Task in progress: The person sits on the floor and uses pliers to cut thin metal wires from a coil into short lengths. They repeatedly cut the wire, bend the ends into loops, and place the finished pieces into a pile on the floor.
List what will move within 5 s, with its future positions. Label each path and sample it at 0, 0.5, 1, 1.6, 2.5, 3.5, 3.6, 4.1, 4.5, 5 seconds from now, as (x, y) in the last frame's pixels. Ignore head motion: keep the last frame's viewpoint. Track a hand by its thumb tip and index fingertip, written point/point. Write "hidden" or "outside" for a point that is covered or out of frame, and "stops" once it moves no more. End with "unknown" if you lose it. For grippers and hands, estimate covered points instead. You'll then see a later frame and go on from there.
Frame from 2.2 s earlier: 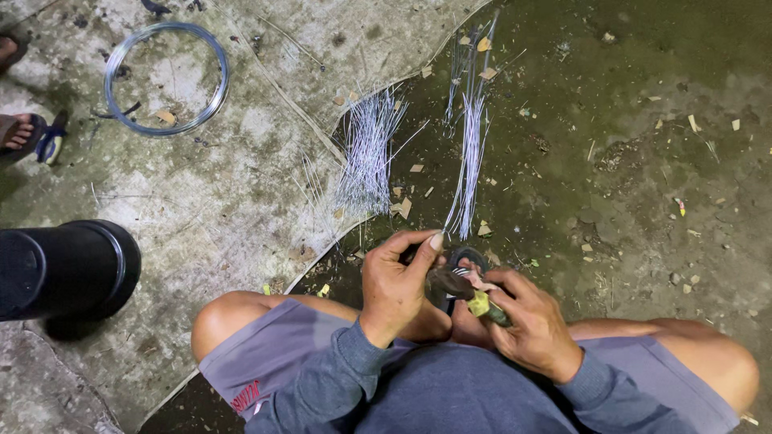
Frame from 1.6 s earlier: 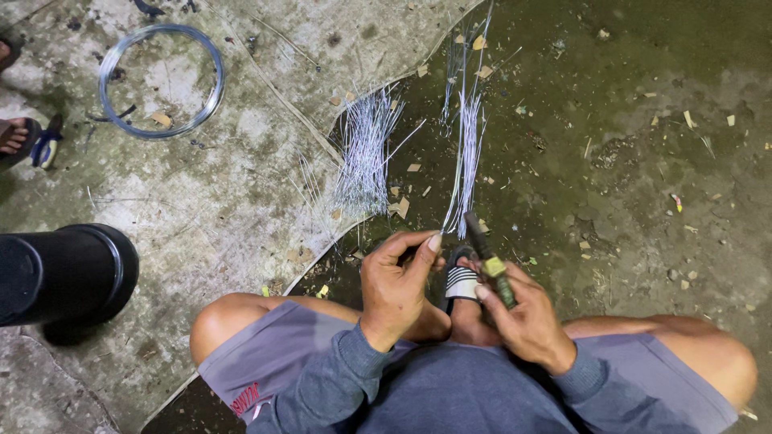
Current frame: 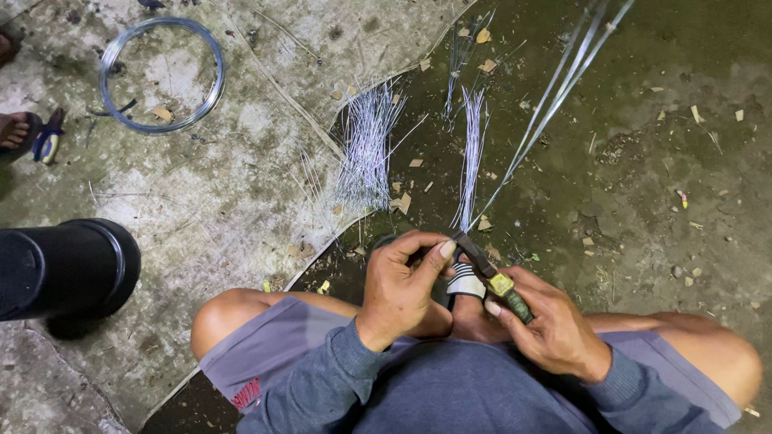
pliers with yellow-green handles: (497, 281) (502, 284) (503, 289) (496, 280) (493, 280) (493, 285) (494, 284) (482, 253) (453, 276) (465, 296)
twisted wire piece with looped end: (537, 130) (536, 149) (540, 161) (539, 141) (530, 126) (549, 148) (565, 143) (504, 115) (510, 126) (540, 173)
left hand: (447, 249)/(454, 244) (449, 256)/(463, 256) (448, 263)/(460, 265) (457, 257)/(449, 241) (448, 249)/(445, 243) (443, 253)/(452, 254) (443, 253)/(453, 252) (435, 247)/(442, 243) (438, 249)/(440, 245) (454, 272)/(456, 268)
right hand: (494, 309)/(486, 284) (493, 307)/(489, 282) (491, 306)/(486, 281) (494, 305)/(491, 281) (487, 315)/(475, 292) (490, 313)/(482, 287) (490, 312)/(482, 287) (476, 280)/(477, 269) (461, 295)/(459, 267) (464, 261)/(461, 263)

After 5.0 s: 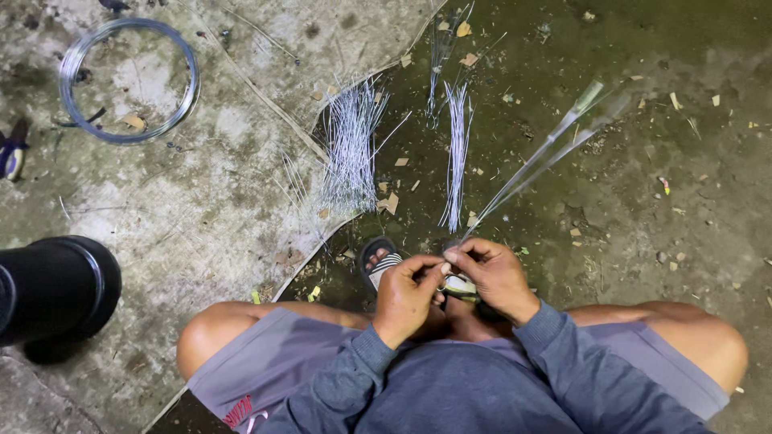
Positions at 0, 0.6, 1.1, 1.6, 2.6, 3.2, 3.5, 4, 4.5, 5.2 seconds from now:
twisted wire piece with looped end: (528, 171) (493, 180) (473, 211) (453, 139) (426, 54) stops
thin wire strands bent into a loop: hidden hidden hidden hidden hidden (400, 182) (402, 187) (404, 183) (403, 204) (455, 208)
single thin wire length: hidden hidden hidden hidden hidden hidden (452, 178) (463, 181) (469, 215) hidden
left hand: (445, 270)/(447, 265) (436, 274)/(436, 274) (435, 281)/(434, 282) (405, 244)/(399, 244) (390, 208)/(391, 209) (434, 239)/(443, 220) (438, 246)/(445, 225) (445, 231)/(452, 216) (432, 247)/(436, 230) (445, 213)/(452, 184)
right hand: (454, 257)/(451, 259) (440, 256)/(437, 264) (442, 259)/(436, 267) (444, 175)/(450, 185) (451, 208)/(457, 209) (448, 199)/(458, 201) (450, 201)/(457, 208) (465, 202)/(465, 204) (484, 219)/(481, 215) (463, 238)/(464, 228)

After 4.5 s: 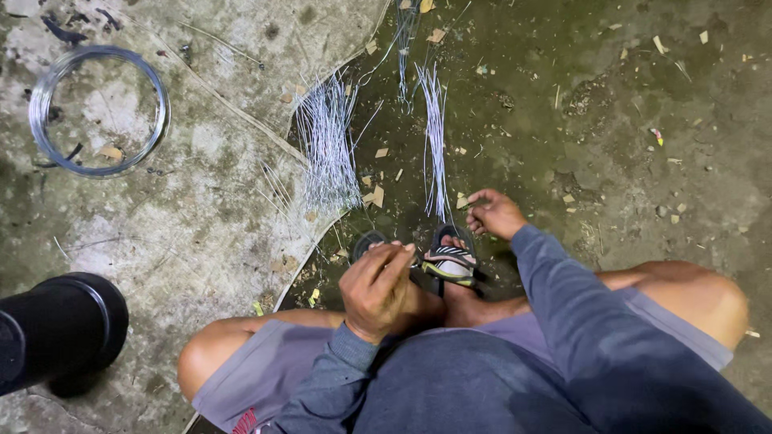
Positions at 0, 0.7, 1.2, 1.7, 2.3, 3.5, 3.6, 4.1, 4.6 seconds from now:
thin wire strands bent into a loop: (372, 224) (413, 232) (415, 233) (443, 220) (471, 187) (464, 180) (464, 187) (472, 192) (465, 188)
left hand: (407, 263)/(407, 246) (402, 241)/(405, 210) (405, 244)/(411, 221) (437, 229)/(451, 216) (442, 244)/(454, 228) (436, 240)/(459, 240) (435, 245)/(457, 248) (435, 251)/(457, 256) (429, 251)/(448, 253)
right hand: (473, 209)/(470, 205) (429, 258)/(428, 248) (431, 258)/(429, 251) (446, 234)/(436, 224) (476, 189)/(468, 185) (497, 104)/(494, 101) (507, 103)/(505, 85) (572, 47)/(548, 67) (544, 77)/(540, 84)

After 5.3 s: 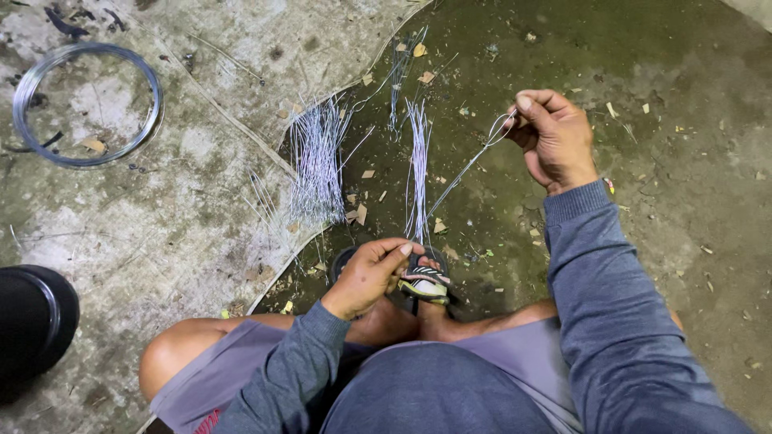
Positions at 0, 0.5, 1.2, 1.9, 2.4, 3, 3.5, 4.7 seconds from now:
thin wire strands bent into a loop: (458, 178) (461, 177) (460, 174) (462, 187) (462, 194) (462, 188) (450, 179) (395, 177)
left hand: (408, 248)/(423, 255) (409, 250)/(424, 253) (407, 247)/(422, 251) (409, 255)/(422, 263) (403, 255)/(414, 264) (399, 253)/(413, 264) (399, 242)/(414, 251) (386, 210)/(402, 210)
right hand: (525, 98)/(525, 96) (526, 109)/(514, 117) (514, 118)/(514, 121) (506, 137)/(495, 128) (509, 145)/(509, 146) (522, 129)/(522, 131) (525, 112)/(521, 111) (390, 298)/(401, 281)

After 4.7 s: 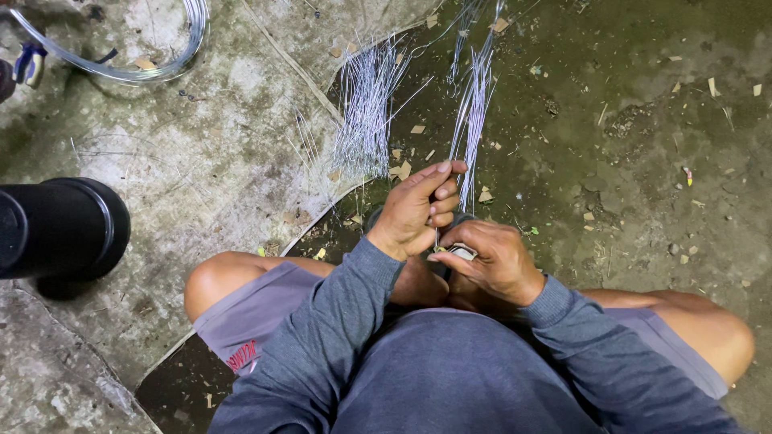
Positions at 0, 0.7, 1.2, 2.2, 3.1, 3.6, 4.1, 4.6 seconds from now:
thin wire strands bent into a loop: (461, 133) (497, 100) (537, 142) (542, 166) (536, 160) (522, 160) (522, 173) (517, 196)
left hand: (444, 168)/(462, 171) (445, 187)/(458, 198) (428, 223)/(435, 239) (504, 190)/(505, 181) (498, 183)/(503, 168) (492, 186)/(496, 178) (496, 181)/(501, 171) (488, 204)/(497, 199)
right hand: (436, 260)/(450, 245) (452, 252)/(461, 233) (579, 119)/(572, 119) (520, 178)/(516, 179) (532, 171)/(530, 173) (552, 159)/(549, 137) (501, 249)/(507, 230) (508, 199)/(492, 195)

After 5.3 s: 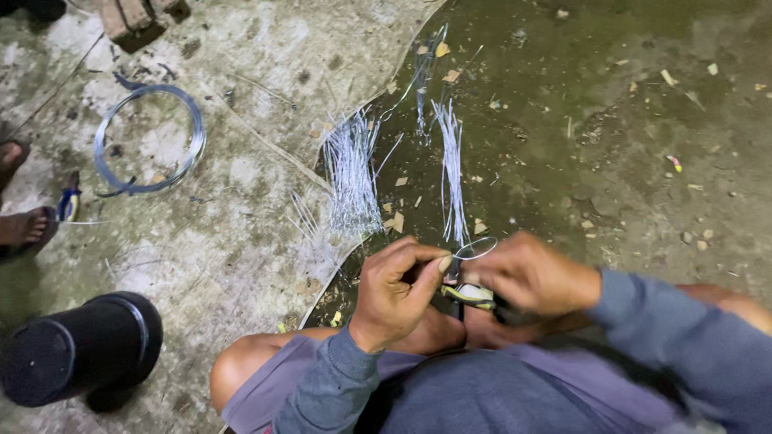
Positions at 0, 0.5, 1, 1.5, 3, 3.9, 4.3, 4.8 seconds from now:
pliers with yellow-green handles: (467, 293) (467, 293) (467, 293) (467, 293) (467, 293) (447, 292) (449, 284) (449, 213)
thin wire strands bent into a loop: (468, 252) (463, 258) (467, 262) (467, 264) (443, 252) (396, 213) (378, 209) (407, 263)
left hand: (446, 264)/(448, 256) (438, 268)/(439, 264) (443, 276)/(446, 270) (444, 274)/(447, 268) (431, 251)/(430, 247) (380, 226)/(397, 214) (371, 217)/(381, 201) (379, 203)/(388, 185)
right hand: (475, 282)/(457, 276) (461, 246)/(450, 247) (462, 241)/(452, 243) (481, 245)/(469, 239) (461, 266)/(448, 272) (458, 302)/(461, 272) (460, 298)/(467, 269) (473, 242)/(471, 214)

